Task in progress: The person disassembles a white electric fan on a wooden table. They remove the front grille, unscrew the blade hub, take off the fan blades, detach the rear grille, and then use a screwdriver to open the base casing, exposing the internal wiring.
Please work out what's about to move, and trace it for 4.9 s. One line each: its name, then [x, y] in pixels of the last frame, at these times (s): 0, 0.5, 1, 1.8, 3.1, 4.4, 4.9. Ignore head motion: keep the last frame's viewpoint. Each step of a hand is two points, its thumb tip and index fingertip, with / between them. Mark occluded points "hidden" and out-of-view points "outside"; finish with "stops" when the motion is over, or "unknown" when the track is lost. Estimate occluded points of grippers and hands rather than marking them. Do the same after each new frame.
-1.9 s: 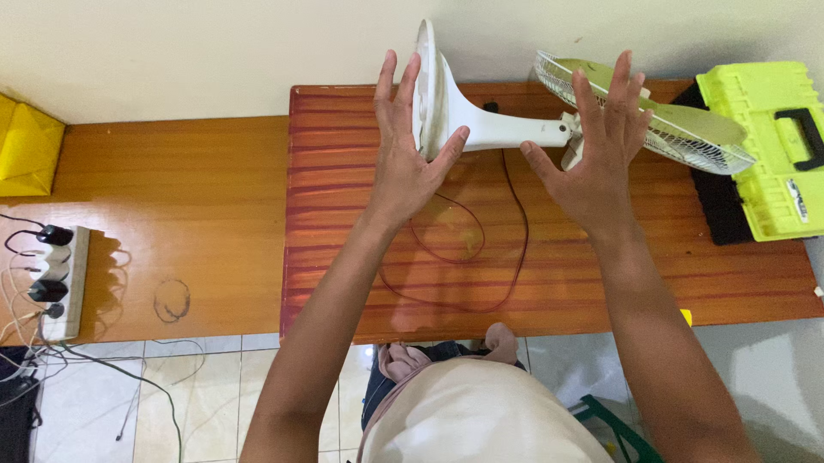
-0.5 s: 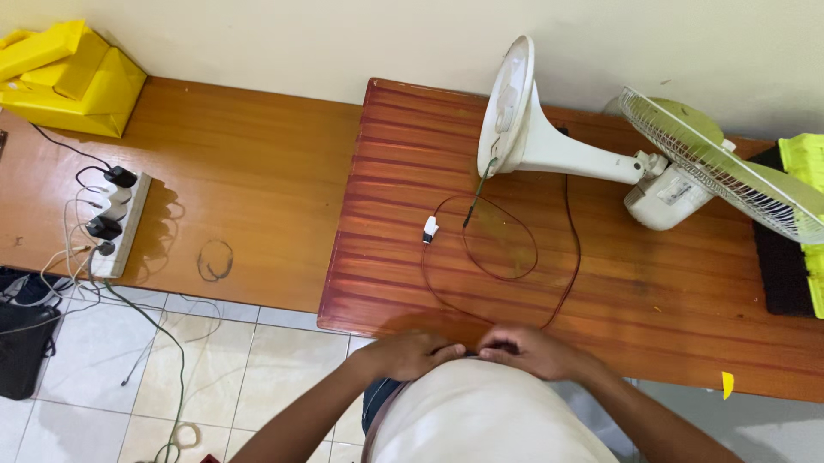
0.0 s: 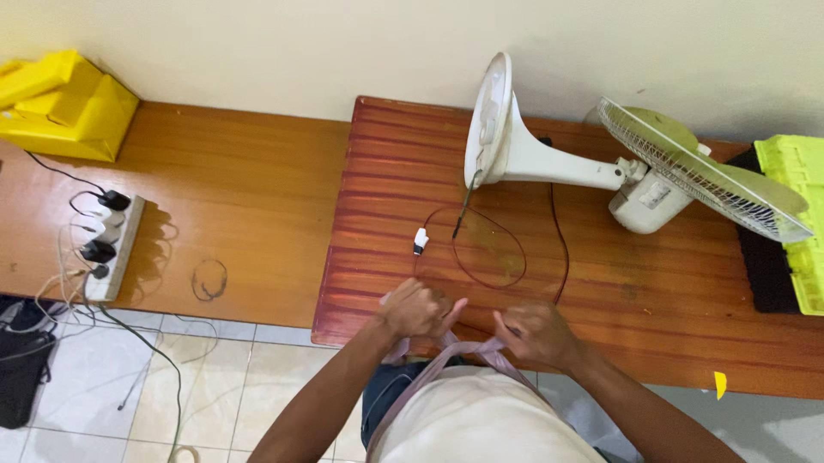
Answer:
left hand: [464, 305]/[437, 316] [432, 355]/[411, 368] [465, 302]/[470, 270] [474, 385]/[476, 370] [449, 375]/[455, 360] [457, 366]/[425, 381] [342, 221]/[371, 229]
right hand: [492, 321]/[509, 332] [521, 353]/[538, 368] [513, 287]/[508, 274] [487, 394]/[488, 388] [510, 390]/[508, 384] [544, 365]/[560, 380] [728, 182]/[730, 172]

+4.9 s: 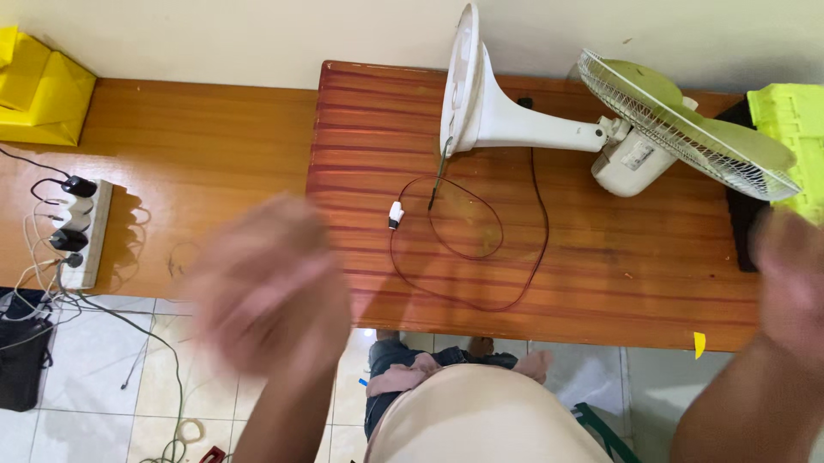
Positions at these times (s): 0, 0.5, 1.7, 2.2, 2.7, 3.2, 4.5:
white electric fan: [603, 136] [603, 136] [603, 136] [618, 143] [608, 162] [604, 177] [457, 182]
green fan blades: [682, 116] [682, 116] [682, 116] [712, 118] [723, 144] [726, 175] [566, 180]
left hand: [292, 221]/[327, 227] [186, 108]/[223, 104] [540, 123]/[541, 144] [483, 100]/[452, 55] [448, 163]/[439, 169] [480, 177]/[462, 150] [414, 196]/[429, 161]
right hand: [721, 154]/[724, 142] [783, 154]/[801, 143] [652, 143]/[650, 135] [690, 160]/[711, 144] [640, 229]/[659, 211] [600, 243]/[598, 209] [474, 263]/[456, 223]

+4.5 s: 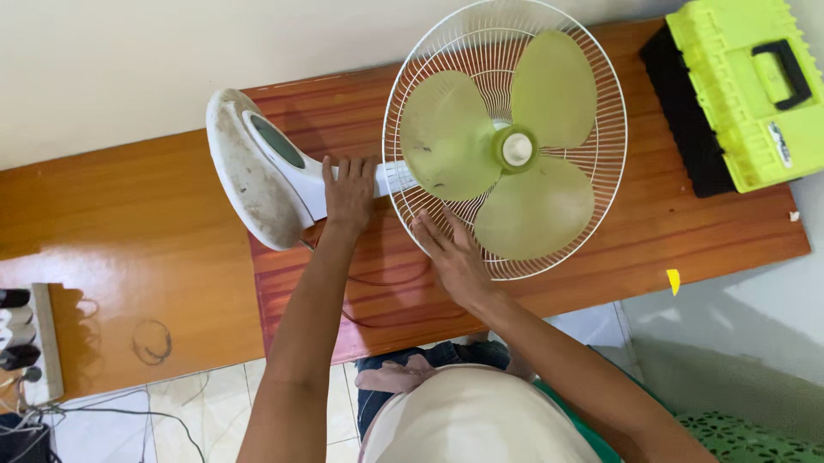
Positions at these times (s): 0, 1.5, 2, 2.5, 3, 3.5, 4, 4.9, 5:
white electric fan: [406, 175] [426, 167] [405, 169] [406, 157] [412, 163] [412, 163] [412, 163] [431, 165] [431, 163]
green fan blades: [514, 148] [535, 168] [499, 166] [501, 153] [529, 157] [523, 152] [518, 155] [535, 147] [535, 146]
white blade hub cap: [516, 149] [516, 149] [516, 149] [516, 149] [521, 158] [522, 156] [516, 159] [535, 148] [536, 148]
left hand: [366, 199]/[371, 159] [418, 147]/[410, 142] [389, 134]/[385, 130] [356, 132]/[380, 113] [450, 175]/[432, 141] [505, 207]/[500, 182] [288, 134]/[238, 109] [527, 234]/[533, 196] [511, 229]/[525, 192]
right hand: [445, 255]/[415, 221] [567, 188]/[574, 155] [533, 188]/[534, 178] [510, 269]/[497, 268] [523, 181]/[532, 151] [507, 168]/[538, 166] [505, 172]/[533, 165] [527, 145]/[539, 172] [527, 149]/[544, 167]

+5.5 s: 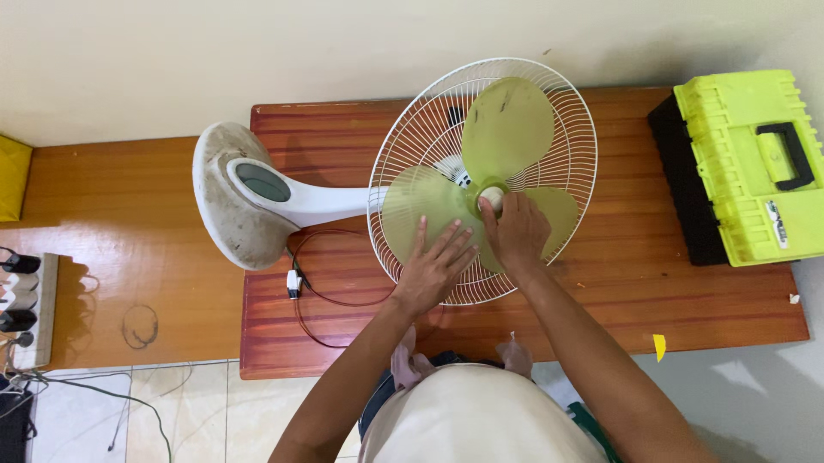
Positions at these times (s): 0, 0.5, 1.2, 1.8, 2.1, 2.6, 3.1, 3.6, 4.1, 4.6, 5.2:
left hand: [457, 278]/[475, 249] [418, 261]/[459, 251] [429, 252]/[452, 244] [431, 256]/[461, 247] [490, 300]/[491, 275] [446, 235]/[431, 201] [446, 238]/[447, 213] [429, 249]/[446, 233] [430, 249]/[444, 235] [447, 238]/[436, 214] [444, 231]/[443, 190]
right hand: [479, 202]/[500, 206] [481, 208]/[500, 214] [483, 215]/[512, 204] [487, 207]/[510, 203] [487, 201]/[506, 213] [482, 204]/[503, 211] [495, 215]/[492, 194] [489, 219]/[491, 196] [490, 210]/[503, 210] [495, 225]/[497, 201] [491, 225]/[485, 205]

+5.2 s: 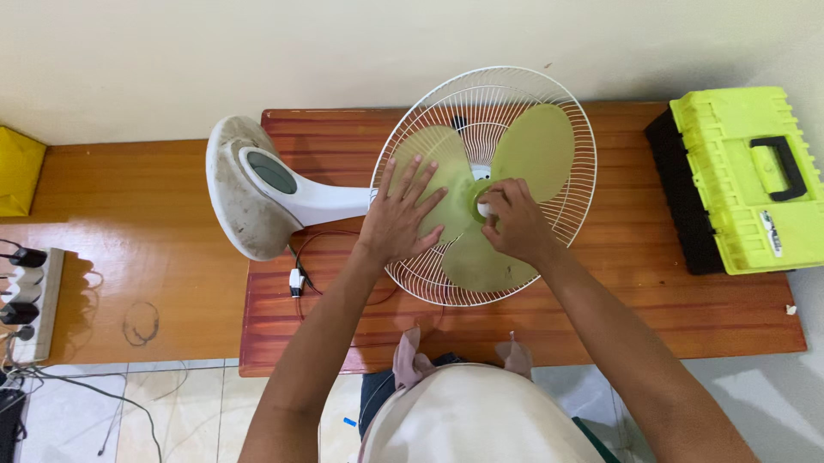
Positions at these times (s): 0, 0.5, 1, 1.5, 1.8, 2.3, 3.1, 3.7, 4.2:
right hand: [489, 223]/[484, 203] [494, 226]/[481, 210] [481, 215]/[490, 190] [483, 212]/[503, 204] [494, 221]/[480, 206] [503, 225]/[493, 197] [508, 215]/[486, 202] [494, 213]/[503, 201] [492, 214]/[507, 215]

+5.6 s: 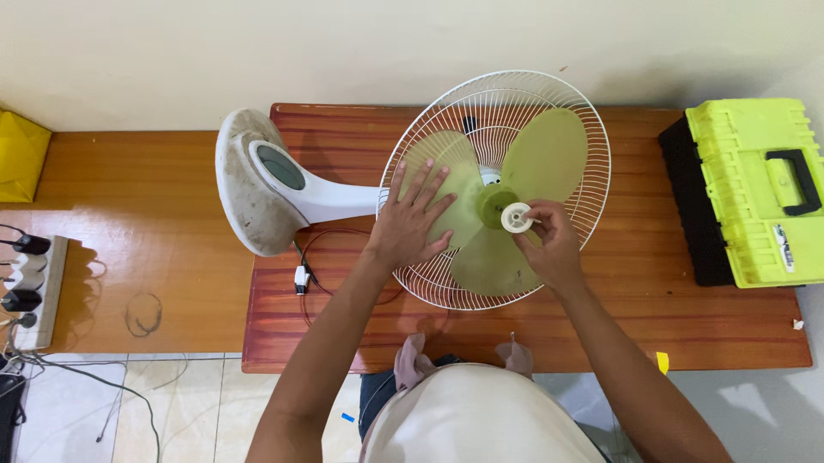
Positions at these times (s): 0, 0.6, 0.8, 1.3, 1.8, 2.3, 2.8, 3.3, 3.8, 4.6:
white blade hub cap: [516, 217] [491, 230] [487, 234] [546, 231] [566, 242] [594, 245] [629, 251] [635, 259] stops
left hand: [453, 232]/[452, 194] [478, 237]/[477, 229] [472, 237]/[475, 229] [473, 248]/[474, 239] [533, 261]/[531, 252] [566, 251]/[567, 245] [554, 273]/[554, 265] [501, 250]/[505, 236] [415, 215]/[414, 186] [410, 200]/[406, 173]
right hand: [511, 233]/[528, 214] [502, 242]/[507, 224] [496, 239]/[497, 221] [557, 232]/[556, 228] [573, 257]/[579, 251] [578, 260]/[587, 240] [618, 253]/[632, 250] [622, 233]/[636, 222] [530, 213]/[530, 206] [516, 213]/[520, 206]

